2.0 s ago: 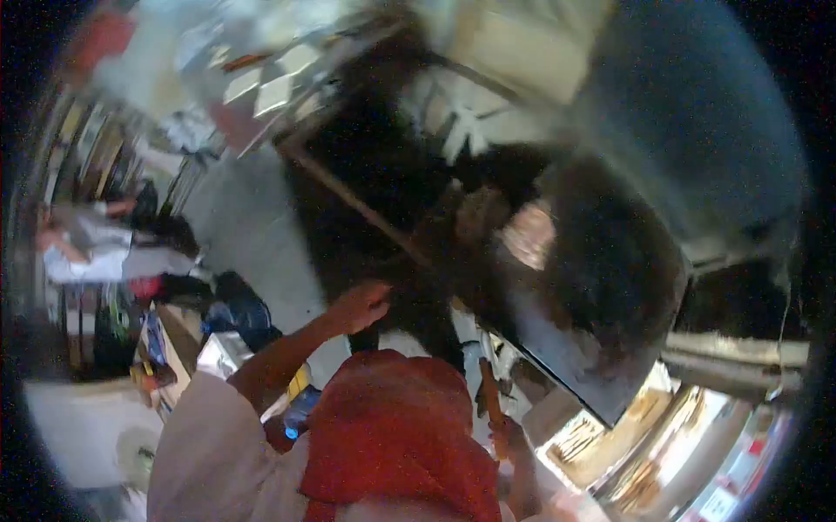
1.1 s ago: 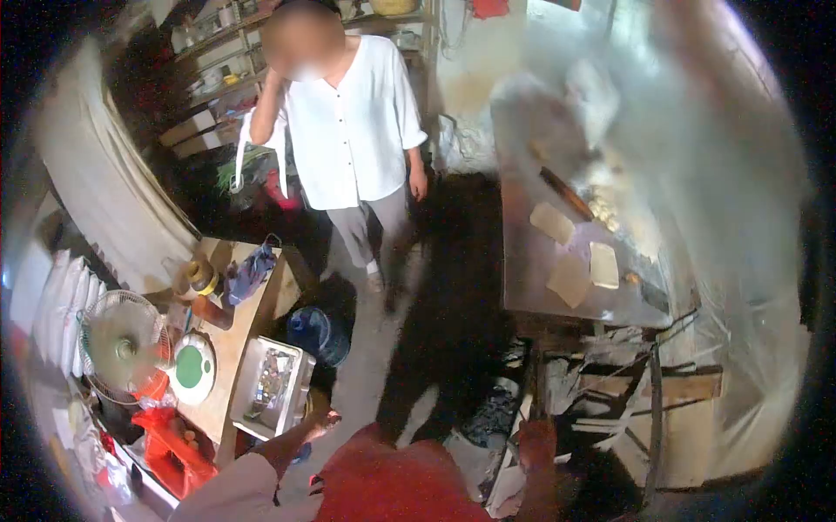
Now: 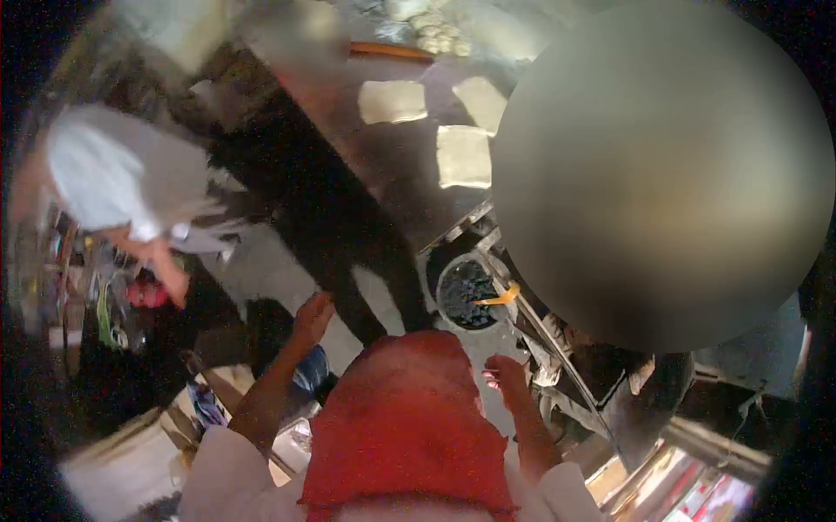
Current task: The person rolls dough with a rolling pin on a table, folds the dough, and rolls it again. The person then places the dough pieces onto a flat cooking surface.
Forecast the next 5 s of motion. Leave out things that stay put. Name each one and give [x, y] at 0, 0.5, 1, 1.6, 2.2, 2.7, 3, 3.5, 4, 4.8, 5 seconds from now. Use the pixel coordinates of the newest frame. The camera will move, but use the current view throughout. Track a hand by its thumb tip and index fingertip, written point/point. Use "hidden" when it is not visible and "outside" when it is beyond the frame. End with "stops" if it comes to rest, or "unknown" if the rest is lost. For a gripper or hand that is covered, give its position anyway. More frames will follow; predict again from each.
wooden rolling pin: [389, 51] [389, 51] [389, 51] [389, 51] [389, 51] [389, 51] [389, 51] [389, 51] [389, 51] [395, 71] [404, 66]
cleaver with wooden handle: [545, 97] [545, 97] [545, 97] [545, 97] [556, 92] [561, 116] stops
flat rectangular dough sheet: [392, 100] [392, 100] [389, 122] [449, 68] [493, 101] [495, 112] [509, 91] [493, 103] stops
flat square dough sheet: [464, 157] [464, 157] [464, 157] [464, 157] [464, 157] [464, 157] [464, 157] [465, 159] [471, 157] [481, 142] [481, 142]
left hand: [332, 310]/[331, 301] [402, 158]/[402, 155] [362, 101]/[354, 97] [447, 47]/[449, 51] [480, 78]/[486, 70] [483, 90]/[487, 84] [507, 68]/[506, 71] [454, 113]/[456, 102] [467, 122]/[466, 124] [328, 44]/[335, 32] [310, 35]/[315, 24]
right hand: [496, 357]/[490, 360] [512, 315]/[506, 318] [458, 243]/[458, 247] [477, 108]/[460, 115] [529, 98]/[537, 98] [530, 119]/[545, 114] [519, 144]/[527, 147] [491, 177]/[504, 184] [490, 171]/[497, 174] [380, 71]/[409, 63] [385, 84]/[407, 69]

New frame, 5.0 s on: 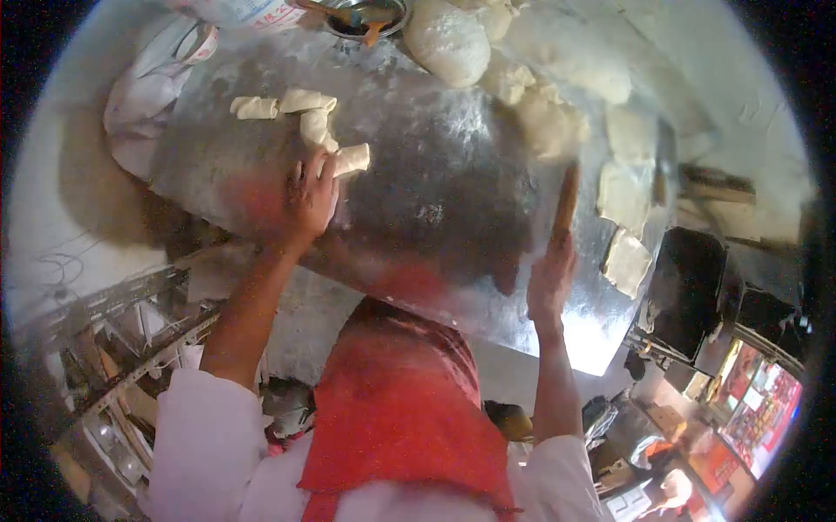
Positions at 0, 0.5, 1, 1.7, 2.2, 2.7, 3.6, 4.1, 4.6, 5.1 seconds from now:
wooden rolling pin: [562, 228] [538, 247] [562, 258] [560, 287] [499, 223] [490, 192] [522, 153] [522, 153] [525, 144] [562, 245]
pale layered dough piece: [344, 161] [374, 164] [484, 165] [480, 239] [473, 224] [473, 224] [472, 212] [471, 213] [474, 225] [484, 239]
left hand: [337, 181]/[331, 156] [371, 186]/[367, 160] [468, 169]/[484, 151] [486, 216]/[490, 185] [478, 170]/[473, 144] [477, 163]/[479, 128] [448, 240]/[446, 230] [474, 184]/[487, 164] [465, 227]/[473, 222] [512, 236]/[526, 193]
right hand: [539, 255]/[566, 231] [551, 282]/[569, 270] [559, 283]/[577, 270] [558, 314]/[576, 299] [511, 249]/[528, 226] [513, 222]/[524, 195] [488, 239]/[517, 212] [471, 226]/[512, 208] [530, 208]/[552, 185] [567, 299]/[586, 287]

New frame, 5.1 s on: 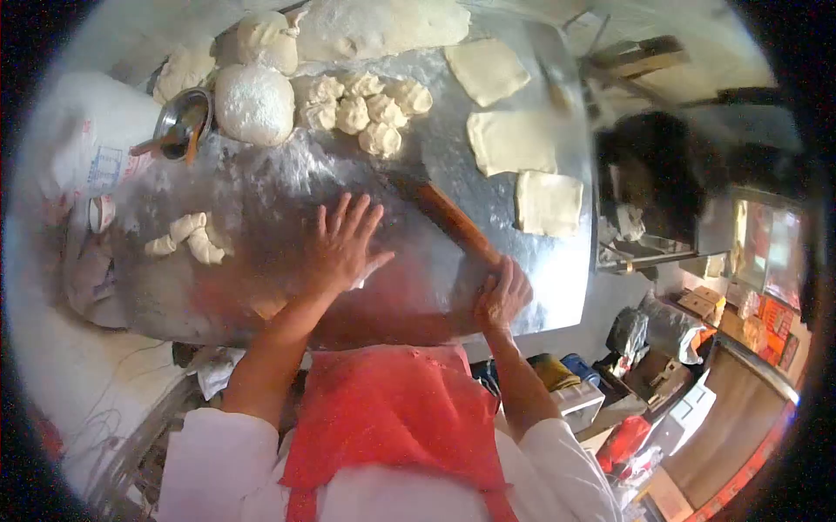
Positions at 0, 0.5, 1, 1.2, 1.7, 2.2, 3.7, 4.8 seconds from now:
wooden rolling pin: [457, 226] [468, 221] [384, 275] [356, 240] [355, 241] [389, 327] [327, 292] [383, 334]
pale layered dough piece: [359, 273] [354, 263] [343, 255] [343, 255] [343, 255] [347, 251] [316, 265] [313, 251]
left hand: [387, 253]/[378, 207] [390, 242]/[372, 192] [317, 241]/[298, 211] [331, 235]/[317, 197] [334, 224]/[319, 184] [341, 231]/[336, 217] [309, 295]/[280, 253] [301, 246]/[297, 232]
right hand: [490, 275]/[505, 255] [485, 259]/[504, 239] [431, 294]/[432, 268] [381, 250]/[393, 210] [383, 233]/[395, 193] [421, 327]/[415, 312] [354, 294]/[363, 253] [428, 340]/[418, 324]

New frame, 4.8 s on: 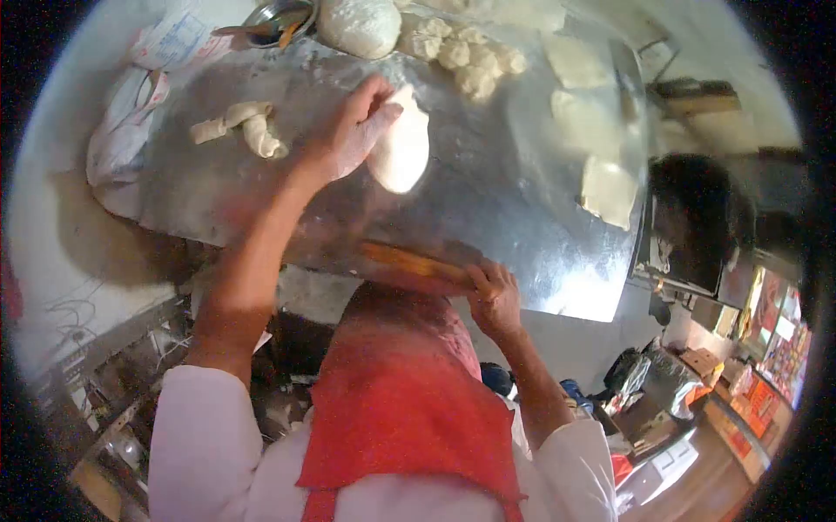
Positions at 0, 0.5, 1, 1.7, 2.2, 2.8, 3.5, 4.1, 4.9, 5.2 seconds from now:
wooden rolling pin: [428, 268] [430, 294] [425, 214] [525, 315] [489, 341] [461, 206] [463, 183] [469, 186] [463, 179] [405, 159]
pale layered dough piece: [398, 141] [419, 207] [419, 207] [413, 213] [572, 258] [580, 226] stops
pale layered dough piece: [264, 137] [264, 137] [264, 137] [264, 137] [264, 137] [264, 137] [354, 150] [385, 170] [386, 176] [371, 162]
left hand: [401, 116]/[395, 109] [394, 267]/[399, 244] [407, 209]/[386, 161] [397, 183]/[395, 173] [596, 250]/[592, 244] [258, 147]/[244, 140] [363, 162]/[355, 133] [389, 158]/[389, 143] [386, 139]/[360, 123] [365, 138]/[349, 105]
right hand: [474, 287]/[470, 265] [471, 306]/[469, 288] [453, 220]/[468, 179] [525, 355]/[531, 351] [489, 379]/[499, 370] [488, 253]/[499, 235] [502, 225]/[514, 204] [499, 225]/[515, 205] [496, 218]/[509, 196] [423, 173]/[435, 141]

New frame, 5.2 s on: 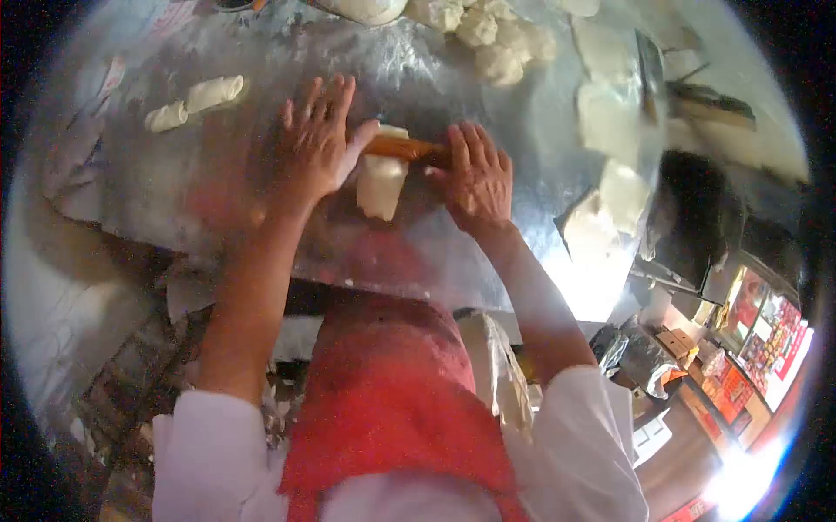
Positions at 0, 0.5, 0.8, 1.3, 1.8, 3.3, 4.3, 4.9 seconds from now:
wooden rolling pin: [408, 149] [399, 115] [399, 202] [388, 103] [404, 49] [436, 73] [405, 151] [405, 193]
pale layered dough piece: [383, 175] [383, 175] [383, 175] [381, 179] [388, 155] [409, 178] [388, 164] [388, 164]
left hand: [364, 126]/[344, 84] [368, 83]/[347, 43] [376, 180]/[358, 125] [365, 225]/[362, 206] [371, 146]/[366, 135] [421, 165]/[446, 133] [383, 132]/[373, 80] [368, 183]/[369, 128]
right hand: [435, 173]/[452, 135] [429, 135]/[442, 95] [432, 222]/[432, 192] [436, 166]/[448, 134] [391, 175]/[438, 139] [465, 136]/[475, 105] [428, 178]/[451, 129] [441, 216]/[441, 186]

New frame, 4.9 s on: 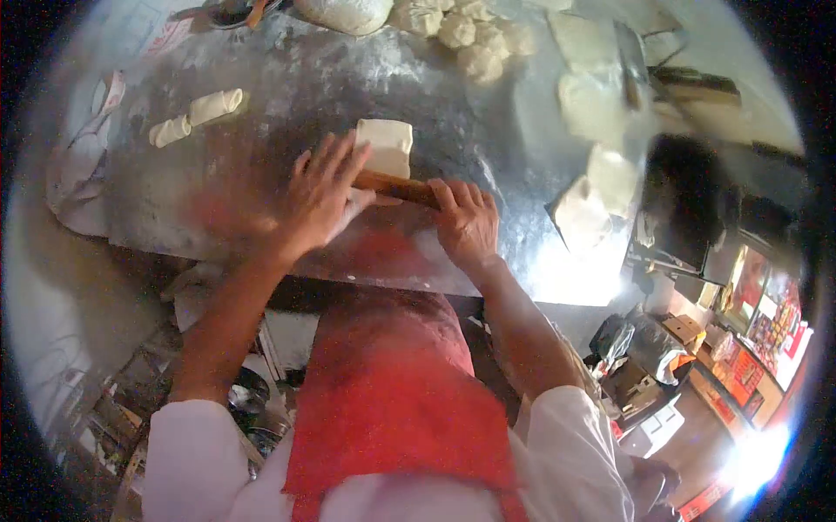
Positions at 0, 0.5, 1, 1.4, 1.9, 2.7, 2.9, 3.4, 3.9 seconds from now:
wooden rolling pin: [398, 188] [424, 246] [418, 228] [395, 192] [393, 150] [434, 274] [436, 271] [403, 161] [401, 138]
pale layered dough piece: [383, 155] [367, 154] [386, 175] [386, 175] [386, 175] [389, 171] [397, 173] [388, 183] [388, 183]
left hand: [363, 182]/[362, 131] [363, 150]/[357, 138] [336, 167]/[322, 140] [365, 176]/[346, 125] [373, 138]/[357, 93] [373, 150]/[369, 144] [359, 181]/[358, 168] [369, 132]/[349, 88] [370, 108]/[360, 61]
right hand: [434, 208]/[431, 179] [466, 258]/[470, 233] [461, 245]/[467, 213] [424, 192]/[450, 150] [422, 151]/[445, 109] [469, 283]/[469, 258] [467, 283]/[469, 260] [435, 162]/[455, 122] [441, 121]/[466, 81]

